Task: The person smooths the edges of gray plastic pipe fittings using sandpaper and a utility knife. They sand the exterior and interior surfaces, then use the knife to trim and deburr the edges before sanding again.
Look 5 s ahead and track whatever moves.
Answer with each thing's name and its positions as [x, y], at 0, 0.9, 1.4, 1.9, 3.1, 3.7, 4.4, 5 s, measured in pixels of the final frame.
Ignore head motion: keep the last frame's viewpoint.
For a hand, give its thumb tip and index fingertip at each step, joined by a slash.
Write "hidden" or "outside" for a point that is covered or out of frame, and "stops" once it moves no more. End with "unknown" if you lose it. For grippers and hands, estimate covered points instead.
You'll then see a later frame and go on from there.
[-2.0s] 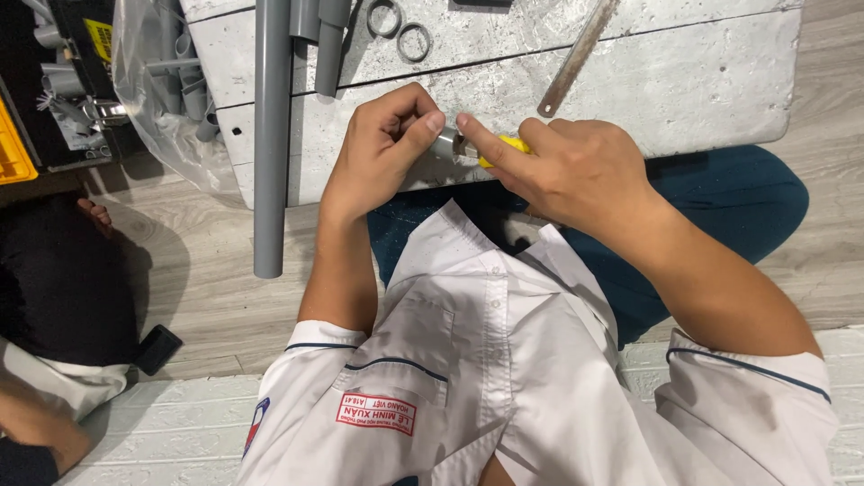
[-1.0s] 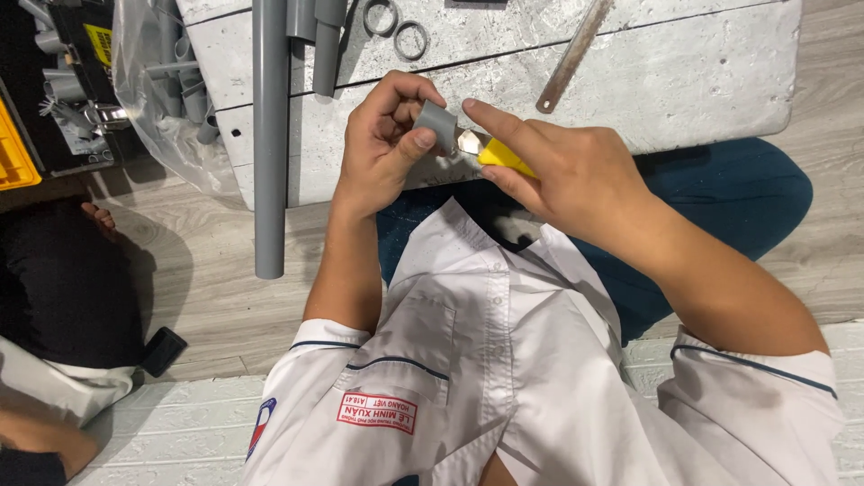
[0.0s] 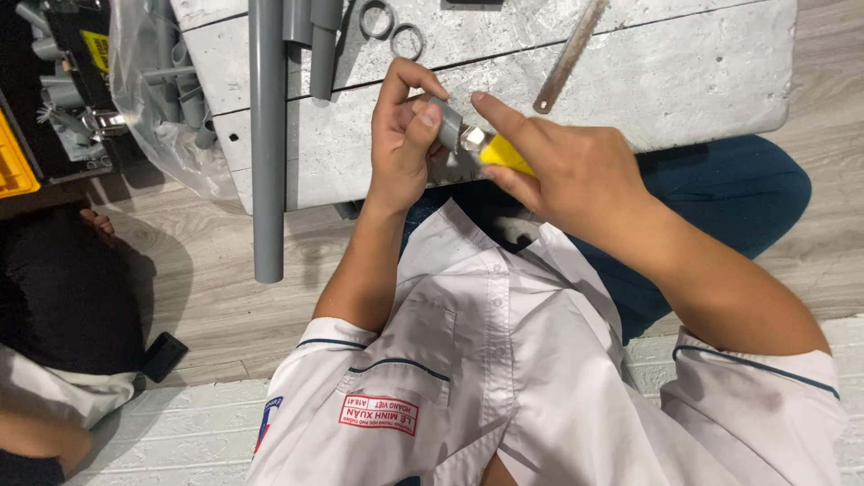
short gray plastic pipe fitting: [444, 123] [441, 130] [448, 129] [460, 133] [449, 124] [441, 142] [455, 126] [477, 130]
yellow utility knife: [506, 154] [501, 152] [499, 151] [507, 156] [521, 147] [511, 163] [525, 151] [511, 134]
left hand: [436, 110]/[438, 94] [427, 110]/[433, 105] [442, 101]/[436, 104] [457, 96]/[457, 110] [443, 133]/[453, 120] [430, 134]/[443, 136] [434, 107]/[450, 134] [462, 117]/[471, 136]
right hand: [493, 161]/[483, 93] [495, 144]/[484, 94] [502, 140]/[489, 91] [502, 145]/[475, 101] [507, 161]/[489, 115] [499, 174]/[490, 138] [522, 158]/[495, 150] [464, 152]/[537, 127]

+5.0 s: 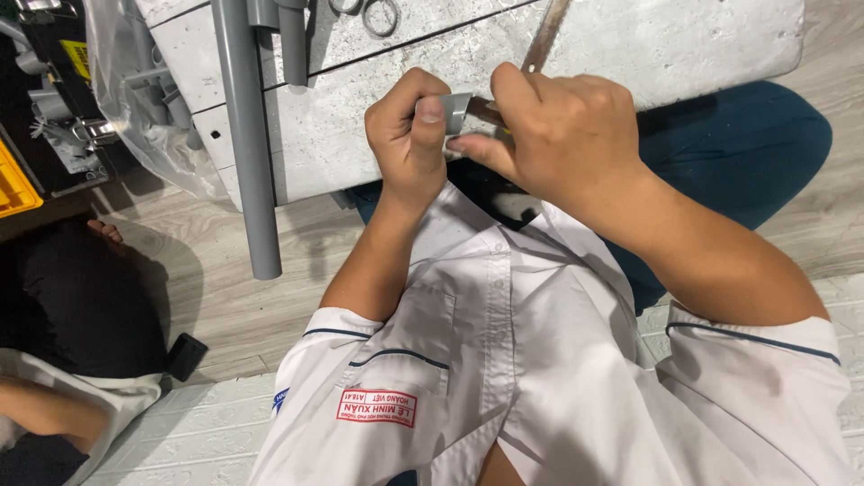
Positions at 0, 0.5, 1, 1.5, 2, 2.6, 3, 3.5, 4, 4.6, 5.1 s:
short gray plastic pipe fitting: [451, 113] [440, 118] [443, 114] [442, 115] [446, 110] [449, 117] [453, 118] [425, 88] [442, 113] [452, 128] [465, 126]
yellow utility knife: [491, 113] [485, 133] [482, 110] [490, 135] [478, 110] [508, 153] [522, 161] [566, 107] [506, 138] [509, 137] [510, 149]
left hand: [430, 102]/[448, 120] [430, 118]/[449, 114] [426, 108]/[450, 116] [429, 113]/[449, 111] [434, 105]/[452, 108] [454, 137]/[453, 94] [468, 149]/[452, 107] [400, 73]/[407, 81] [423, 96]/[413, 111] [430, 103]/[426, 118] [443, 95]/[447, 114]
right hand: [444, 138]/[518, 103] [449, 144]/[499, 124] [448, 115]/[521, 101] [454, 147]/[500, 128] [460, 117]/[511, 100] [459, 167]/[497, 168] [473, 182]/[511, 182] [535, 108]/[518, 60] [462, 142]/[471, 59] [474, 146]/[476, 71] [475, 150]/[493, 68]

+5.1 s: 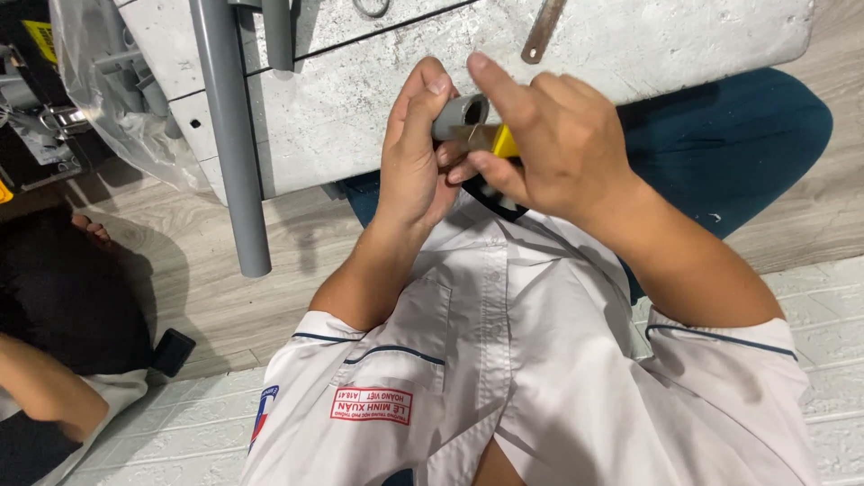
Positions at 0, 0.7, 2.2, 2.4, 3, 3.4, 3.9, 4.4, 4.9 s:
short gray plastic pipe fitting: [460, 116] [455, 118] [443, 101] [446, 105] [462, 119] [458, 122] [458, 132] [437, 130] [436, 153]
yellow utility knife: [508, 140] [546, 140] [552, 121] [546, 120] [562, 101] [536, 96] [528, 107] [546, 131] [516, 183]
left hand: [437, 83]/[442, 104] [424, 95]/[435, 96] [424, 80]/[458, 70] [425, 78]/[458, 78] [437, 102]/[451, 94] [435, 92]/[461, 102] [450, 96]/[474, 103] [420, 147]/[408, 96] [422, 180]/[411, 142]
right hand: [471, 142]/[490, 54] [518, 146]/[512, 47] [504, 135]/[516, 27] [497, 145]/[495, 48] [506, 108]/[509, 66] [480, 119]/[487, 90] [475, 131]/[485, 100] [533, 136]/[500, 73] [473, 206]/[465, 104]

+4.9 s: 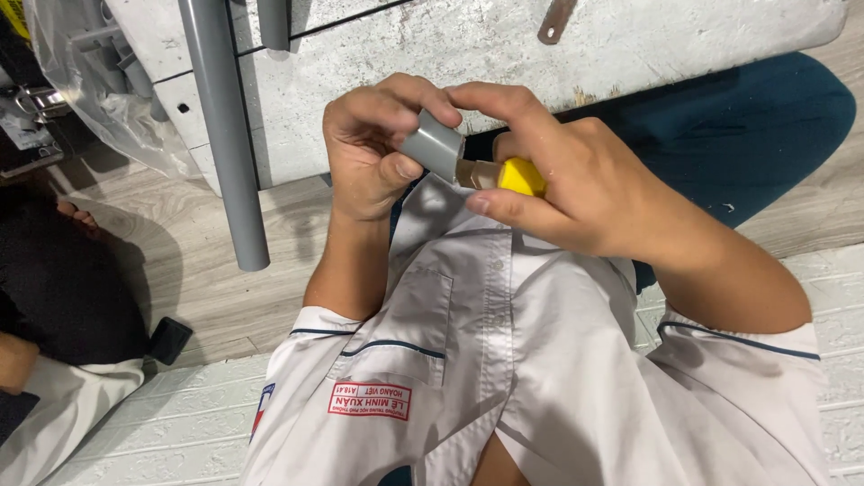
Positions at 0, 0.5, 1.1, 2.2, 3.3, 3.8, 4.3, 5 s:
short gray plastic pipe fitting: [433, 144] [433, 123] [435, 110] [434, 115] [433, 89] [457, 90] [457, 92] [303, 39]
yellow utility knife: [520, 177] [508, 150] [511, 147] [509, 143] [519, 112] [538, 111] [516, 111] [483, 35]
left hand: [418, 174]/[407, 132] [416, 141]/[420, 89] [417, 128]/[420, 77] [417, 130]/[420, 79] [413, 57]/[411, 51] [471, 102]/[466, 66] [444, 70]/[445, 106] [326, 59]/[290, 9]
right hand: [473, 201]/[465, 90] [480, 135]/[465, 54] [465, 165]/[470, 33] [462, 161]/[470, 30] [475, 114]/[480, 2] [487, 128]/[492, 12] [488, 107]/[470, 21] [452, 37]/outside

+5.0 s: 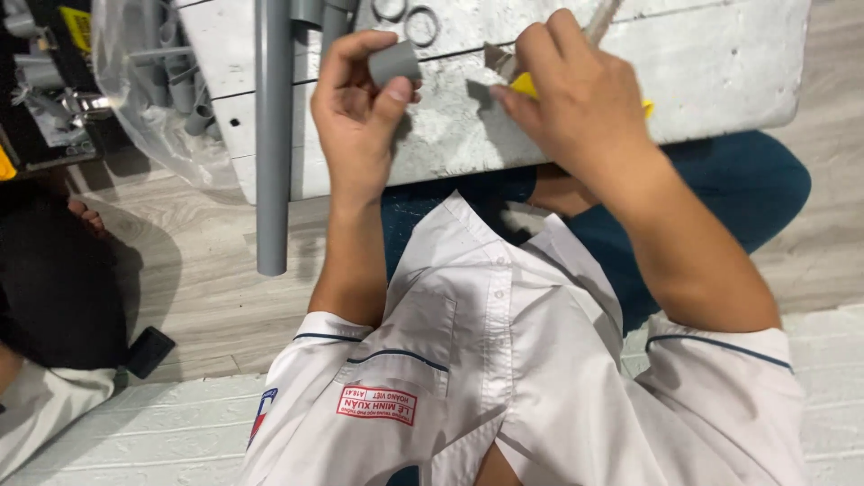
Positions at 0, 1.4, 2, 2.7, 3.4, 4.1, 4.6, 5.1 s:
short gray plastic pipe fitting: [394, 65] [398, 101] [399, 123] [410, 126] [351, 99] [361, 62] [426, 20] [449, 40]
yellow utility knife: [529, 85] [447, 140] [456, 153] [473, 125] [497, 48] [554, 59] stops
left hand: [410, 83]/[388, 40] [406, 130]/[411, 56] [407, 154]/[403, 98] [429, 147]/[400, 109] [349, 109]/[338, 65] [335, 46]/[361, 47] [438, 23]/[434, 11] [439, 20]/[444, 11]
right hand: [501, 84]/[529, 50] [425, 155]/[423, 54] [438, 184]/[421, 100] [467, 150]/[453, 52] [477, 56]/[499, 24] outside outside/[459, 21] outside

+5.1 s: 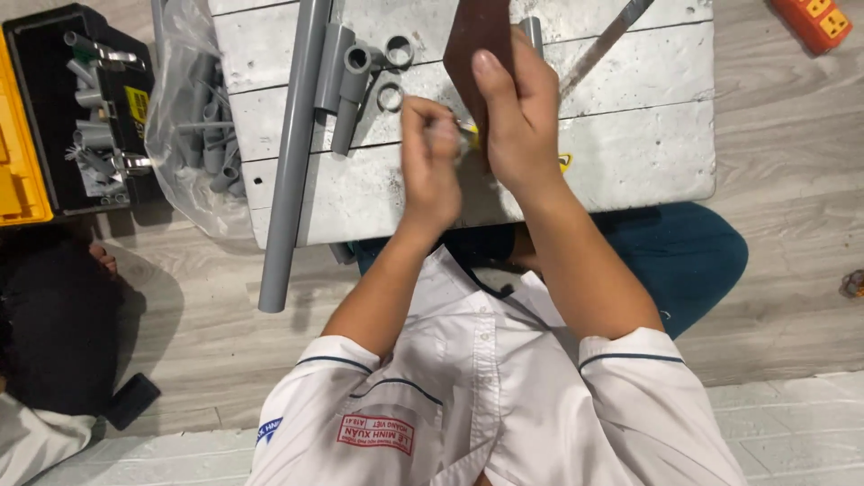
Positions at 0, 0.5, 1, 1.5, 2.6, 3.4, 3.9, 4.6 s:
short gray plastic pipe fitting: [452, 135] [445, 121] [437, 105] [461, 112] [476, 85] [484, 79] [507, 91] [413, 72]
reddish-brown sandpaper sheet: [479, 54] [442, 123] [526, 132] [509, 82] [529, 89] [533, 30] [547, 47] [687, 33]
left hand: [446, 122]/[448, 116] [410, 111]/[406, 102] [448, 126]/[426, 102] [487, 133]/[467, 110] [503, 101]/[479, 91] [512, 80]/[484, 77] [524, 94]/[498, 88] [378, 34]/[410, 52]
right hand: [487, 60]/[471, 63] [446, 170]/[442, 149] [506, 162]/[497, 148] [516, 124]/[483, 131] [538, 111]/[514, 103] [551, 85]/[519, 73] [557, 91]/[529, 82] [598, 126]/[585, 121]

